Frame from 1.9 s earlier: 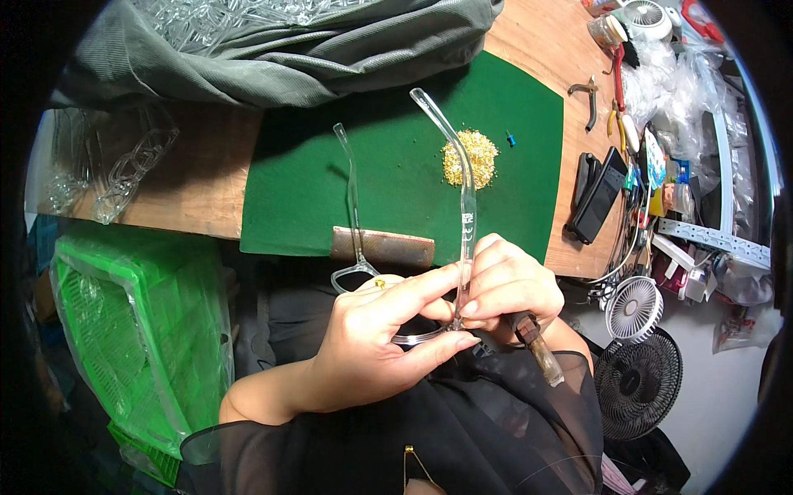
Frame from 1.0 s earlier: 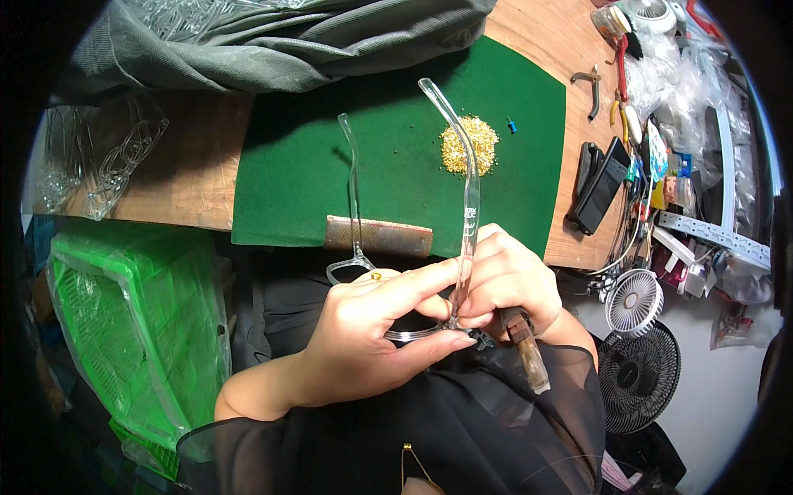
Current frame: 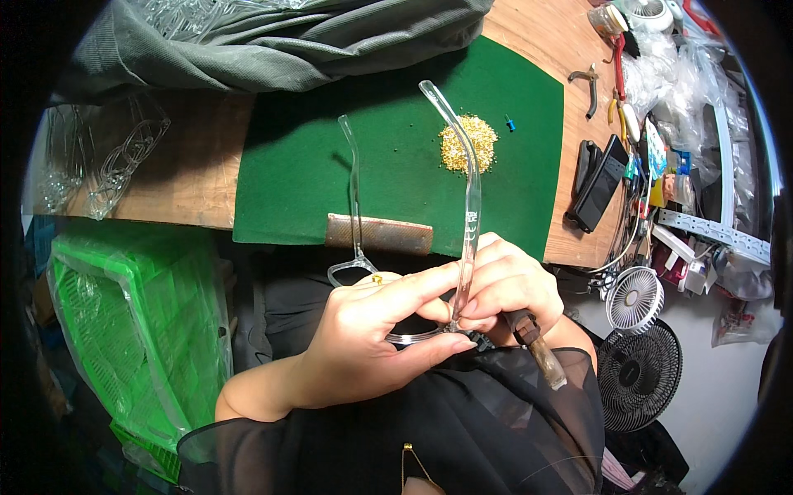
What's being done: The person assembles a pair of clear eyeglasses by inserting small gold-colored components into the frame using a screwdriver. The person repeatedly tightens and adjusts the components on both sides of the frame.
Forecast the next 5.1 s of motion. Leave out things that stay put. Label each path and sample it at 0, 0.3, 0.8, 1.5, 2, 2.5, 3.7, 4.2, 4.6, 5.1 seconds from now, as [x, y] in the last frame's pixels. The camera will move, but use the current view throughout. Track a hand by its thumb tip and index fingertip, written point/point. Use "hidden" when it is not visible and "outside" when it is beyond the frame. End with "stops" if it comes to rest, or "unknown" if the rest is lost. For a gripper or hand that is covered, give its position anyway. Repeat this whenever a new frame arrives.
brown metal pliers: [532, 338] [530, 345] [529, 338] [538, 329] [533, 354] [539, 311] [521, 347] [535, 339] [534, 332] [493, 302]
left hand: [454, 338]/[461, 260] [456, 343]/[463, 262] [457, 340]/[464, 259] [457, 348]/[470, 263] [461, 352]/[474, 265] [457, 348]/[464, 261] [455, 346]/[461, 267] [458, 346]/[463, 261] [458, 343]/[466, 260] [451, 359]/[462, 279]
right hand: [457, 330]/[462, 310] [454, 328]/[459, 308] [459, 328]/[459, 312] [458, 331]/[468, 312] [457, 330]/[465, 312] [463, 327]/[474, 303] [459, 327]/[462, 311] [462, 332]/[464, 309] [455, 329]/[463, 309] [479, 294]/[482, 271]

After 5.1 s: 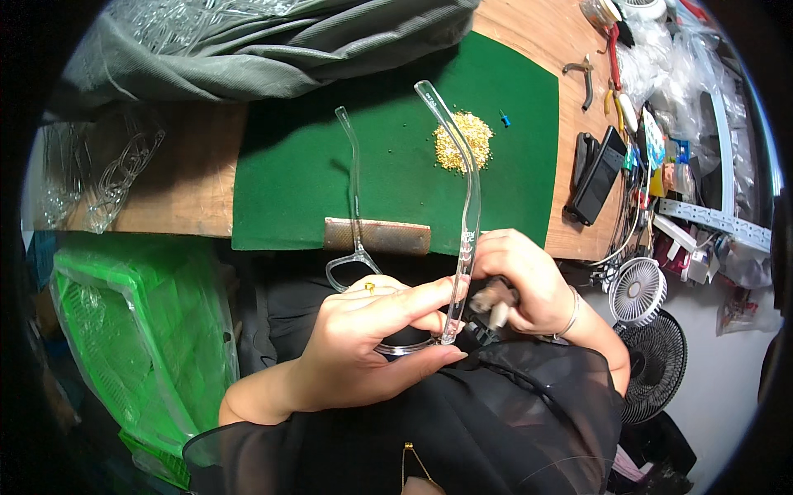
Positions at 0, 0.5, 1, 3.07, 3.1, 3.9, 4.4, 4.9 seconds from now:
clear eyeglass frame: [460, 290] [440, 323] [407, 307] [86, 264] [82, 262] [121, 173] [113, 200] [113, 200]
brown metal pliers: [492, 301] [472, 325] [471, 331] [484, 232] [482, 233] [461, 211] [453, 207] [451, 231]
left hand: [450, 359]/[457, 280] [431, 344]/[463, 308] [427, 333]/[466, 309] [48, 246]/[57, 225] [46, 242]/[55, 223] [155, 180]/[134, 181] [265, 22]/outside [132, 158]/[176, 130]
right hand: [477, 293]/[479, 270] [467, 301]/[459, 283] [463, 295]/[471, 288] [450, 233]/[459, 224] [451, 232]/[460, 224] [442, 217]/[447, 208] [432, 216]/[439, 205] [458, 239]/[455, 213]

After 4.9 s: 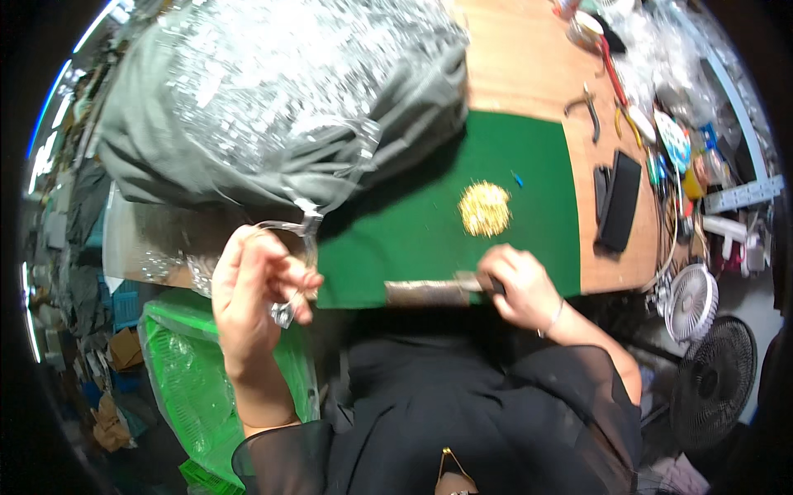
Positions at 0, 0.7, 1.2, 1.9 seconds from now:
clear eyeglass frame: [301, 233] [358, 269] [407, 285] [434, 297]
brown metal pliers: [484, 283] [504, 249] [491, 246] [525, 312]
left hand: [258, 245]/[278, 232] [385, 333]/[363, 261] [463, 338]/[421, 257] [475, 361]/[462, 278]
right hand: [493, 289]/[484, 268] [505, 258]/[503, 245] [494, 255]/[498, 245] [472, 326]/[476, 314]

